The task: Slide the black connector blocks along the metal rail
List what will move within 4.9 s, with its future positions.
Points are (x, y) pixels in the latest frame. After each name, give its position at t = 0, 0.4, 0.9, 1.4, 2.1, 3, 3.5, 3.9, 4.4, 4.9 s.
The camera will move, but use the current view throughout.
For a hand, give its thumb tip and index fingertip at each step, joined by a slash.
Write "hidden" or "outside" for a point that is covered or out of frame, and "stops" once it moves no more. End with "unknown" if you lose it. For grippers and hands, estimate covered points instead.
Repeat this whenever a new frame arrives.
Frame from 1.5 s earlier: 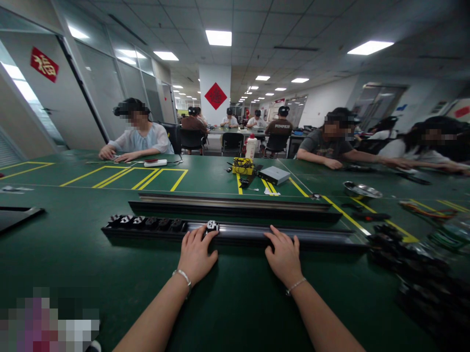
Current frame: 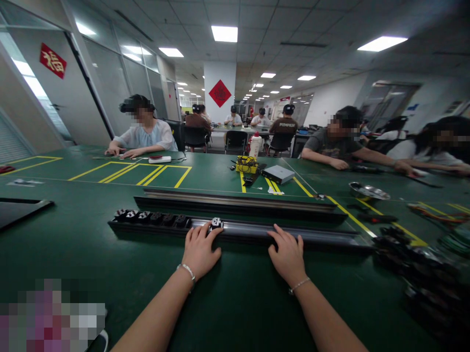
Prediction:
right hand: (275, 246)/(268, 234) (275, 245)/(268, 234) (275, 245)/(268, 235) (275, 246)/(268, 235) (274, 246)/(268, 234) (275, 246)/(268, 234) (274, 245)/(267, 234) (273, 243)/(267, 234) (272, 241)/(267, 234) (258, 240)/(256, 233)

